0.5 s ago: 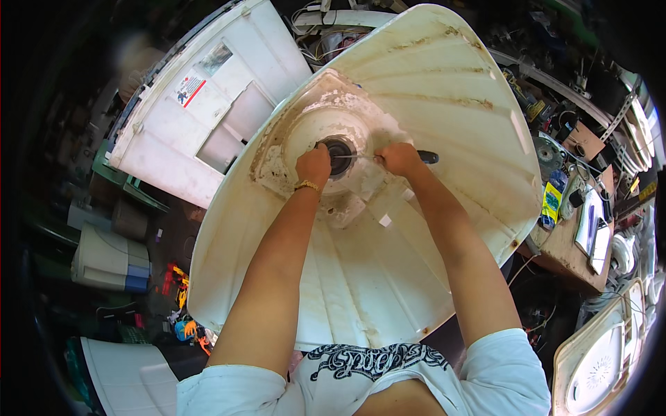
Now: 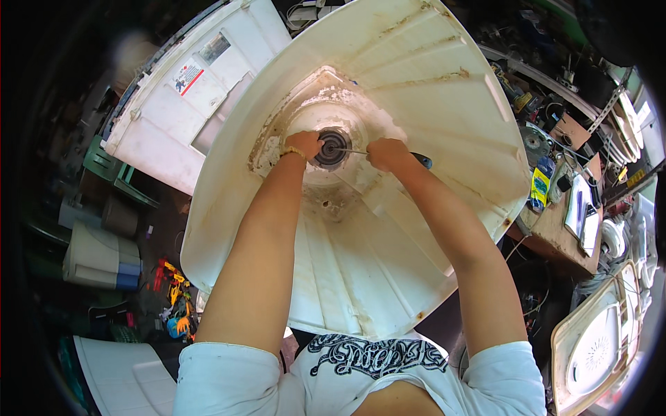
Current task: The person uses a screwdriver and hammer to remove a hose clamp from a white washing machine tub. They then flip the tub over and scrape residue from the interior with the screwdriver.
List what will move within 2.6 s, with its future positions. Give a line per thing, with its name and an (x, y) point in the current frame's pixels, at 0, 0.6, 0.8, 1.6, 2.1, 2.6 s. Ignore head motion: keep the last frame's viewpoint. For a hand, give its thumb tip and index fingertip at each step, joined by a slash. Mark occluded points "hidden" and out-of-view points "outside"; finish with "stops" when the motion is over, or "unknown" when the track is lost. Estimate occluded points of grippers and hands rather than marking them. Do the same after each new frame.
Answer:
white plastic washing machine tub: (354, 177) (354, 177) (354, 177) (354, 177) (354, 177) (356, 162)
dark-handled screwdriver: (395, 156) (446, 189) (445, 210) (519, 180) (533, 221) hidden
small metal hose clamp: (328, 148) (330, 142) (331, 141) (397, 144) (337, 169) (228, 223)
left hand: (320, 144)/(313, 142) (323, 161)/(330, 147) (323, 157)/(331, 153) (389, 158)/(392, 146) (331, 294)/(341, 265) (280, 238)/(272, 231)
right hand: (372, 158)/(373, 157) (417, 191)/(423, 188) (418, 210)/(419, 208) (501, 179)/(504, 169) (530, 210)/(526, 207) (488, 268)/(483, 273)

